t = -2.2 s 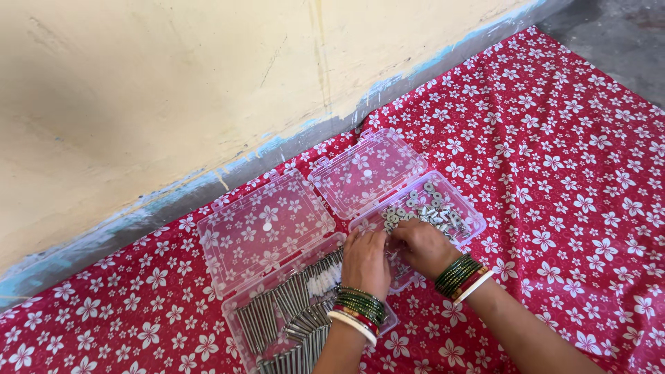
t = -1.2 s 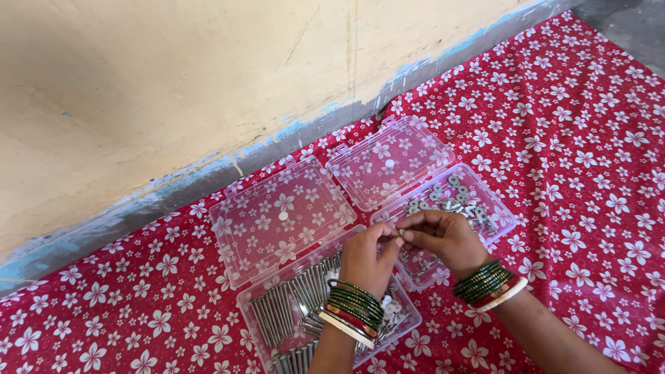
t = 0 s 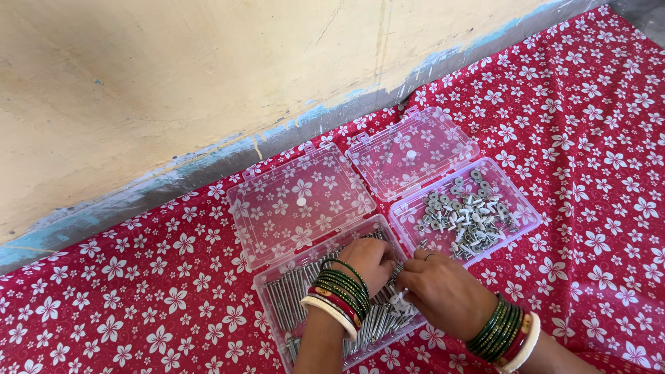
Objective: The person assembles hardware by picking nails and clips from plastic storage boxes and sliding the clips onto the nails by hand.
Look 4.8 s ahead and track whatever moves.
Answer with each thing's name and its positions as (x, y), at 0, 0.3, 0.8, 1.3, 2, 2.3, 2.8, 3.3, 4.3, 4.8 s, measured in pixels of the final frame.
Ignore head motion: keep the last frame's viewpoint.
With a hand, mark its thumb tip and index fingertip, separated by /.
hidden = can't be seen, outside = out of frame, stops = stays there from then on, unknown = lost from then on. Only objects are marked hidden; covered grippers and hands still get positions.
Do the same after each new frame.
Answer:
small metal screw: hidden hidden hidden hidden hidden hidden hidden (435, 219) (399, 268) (394, 264)
left hand: (390, 264)/(385, 260) (392, 264)/(390, 261) (391, 263)/(389, 260) (391, 264)/(391, 260) (423, 242)/(423, 244) (436, 244)/(443, 227) (432, 247)/(434, 217) (436, 233)/(432, 207) (400, 275)/(404, 260) (389, 268)/(396, 261)
right hand: (404, 295)/(408, 292) (403, 299)/(404, 293) (400, 299)/(397, 288) (412, 287)/(404, 278) (456, 227)/(449, 218) (460, 222)/(455, 215) (447, 244)/(440, 231) (444, 224)/(441, 214) (412, 287)/(409, 281) (400, 290)/(401, 287)

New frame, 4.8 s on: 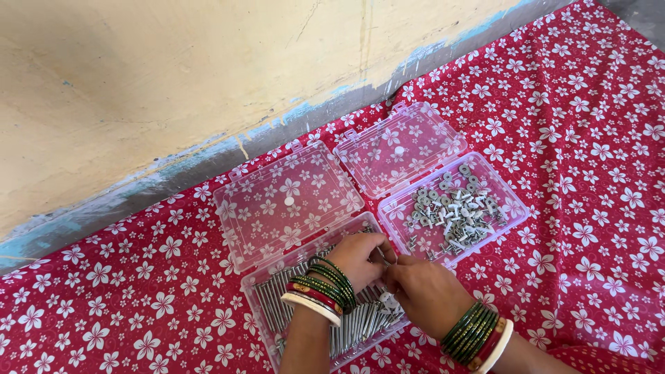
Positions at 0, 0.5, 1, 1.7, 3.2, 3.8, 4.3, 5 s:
left hand: (380, 266)/(388, 258) (383, 259)/(389, 249) (429, 229)/(431, 220) (403, 230)/(407, 219) (363, 234)/(362, 228) (354, 238)/(358, 226) (355, 234)/(359, 224) (355, 236)/(360, 220)
right hand: (392, 288)/(393, 285) (393, 286)/(391, 279) (446, 226)/(442, 219) (436, 223)/(438, 220) (381, 235)/(374, 231) (373, 245)/(372, 244) (368, 240)/(368, 236) (377, 230)/(369, 229)

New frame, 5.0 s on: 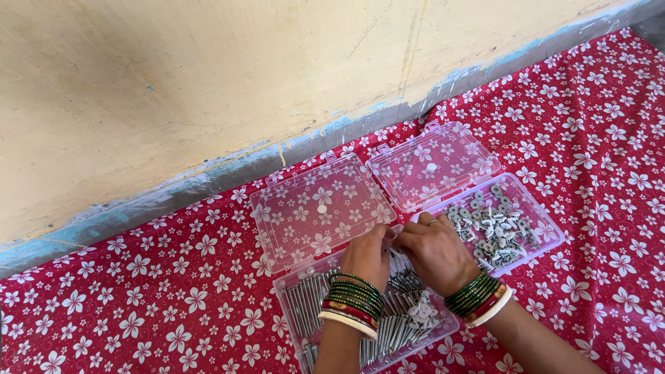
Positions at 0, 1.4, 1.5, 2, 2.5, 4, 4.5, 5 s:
left hand: (382, 249)/(387, 234) (443, 247)/(437, 247) (440, 251)/(436, 251) (460, 274)/(453, 263) (466, 248)/(467, 245) (392, 252)/(394, 239) stops
right hand: (404, 245)/(396, 244) (473, 245)/(471, 241) (468, 243)/(467, 241) (493, 237)/(494, 240) (521, 203)/(520, 201) (404, 262)/(402, 254) stops

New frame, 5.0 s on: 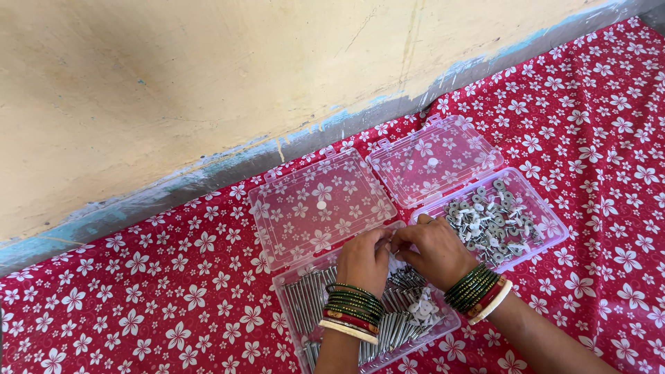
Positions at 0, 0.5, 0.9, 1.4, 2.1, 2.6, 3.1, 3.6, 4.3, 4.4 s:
small metal screw: hidden hidden hidden hidden hidden (436, 219) (420, 246) (414, 269) hidden hidden
left hand: (386, 243)/(387, 232) (396, 241)/(400, 228) (431, 243)/(445, 225) (438, 242)/(447, 223) (442, 234)/(441, 207) (435, 219)/(433, 210) (414, 247)/(413, 225) (409, 270)/(417, 252) (391, 266)/(399, 265) (390, 266)/(400, 265)
right hand: (399, 254)/(398, 248) (415, 244)/(407, 235) (471, 217)/(467, 209) (463, 235)/(455, 224) (455, 232)/(455, 223) (442, 230)/(441, 216) (425, 253)/(424, 243) (421, 276)/(418, 267) (407, 310)/(407, 308) (407, 316)/(405, 313)

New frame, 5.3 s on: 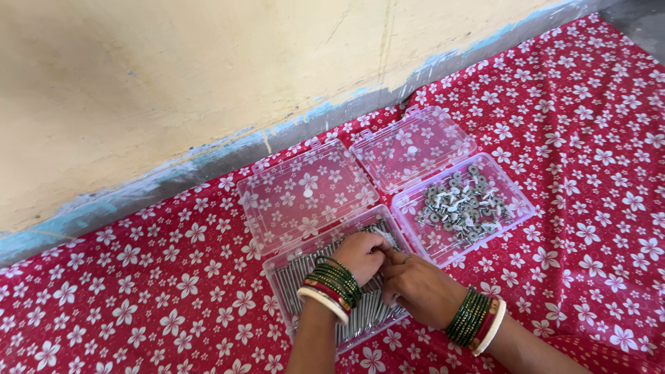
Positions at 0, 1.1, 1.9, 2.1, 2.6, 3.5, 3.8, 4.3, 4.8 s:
small metal screw: hidden hidden hidden hidden (430, 209) (402, 266) hidden hidden hidden
left hand: (378, 253)/(385, 253) (443, 217)/(438, 192) (442, 235)/(438, 200) (442, 234)/(437, 198) (427, 213)/(429, 203) (400, 250)/(394, 253) (401, 255)/(394, 258) (401, 250)/(396, 252) (441, 231)/(440, 219)
right hand: (396, 298)/(391, 305) (447, 211)/(442, 204) (449, 218)/(443, 208) (447, 215)/(444, 208) (440, 213)/(434, 205) (411, 288)/(405, 286) (406, 301)/(403, 301) (406, 311)/(409, 312) (454, 218)/(451, 212)

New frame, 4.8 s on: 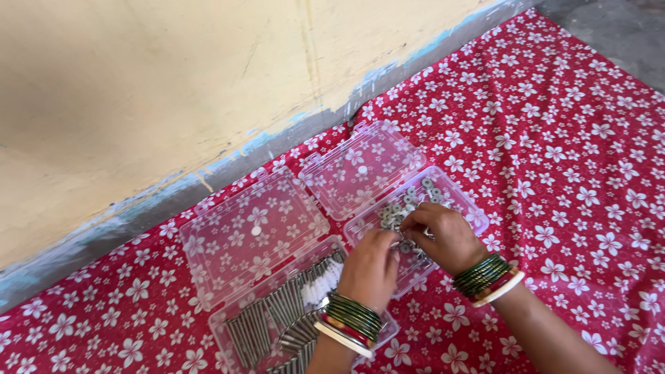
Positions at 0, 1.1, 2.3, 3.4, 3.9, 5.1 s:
small metal screw: hidden (399, 227) (367, 277) (358, 306) (354, 315) (348, 305)
left hand: (396, 251)/(394, 237) (392, 257)/(391, 233) (362, 279)/(364, 276) (355, 310)/(354, 307) (347, 310)/(349, 306) (343, 304)/(345, 304)
right hand: (409, 233)/(406, 227) (408, 224)/(402, 222) (376, 283)/(372, 277) (367, 304)/(366, 302) (365, 316)/(361, 314) (371, 302)/(358, 305)

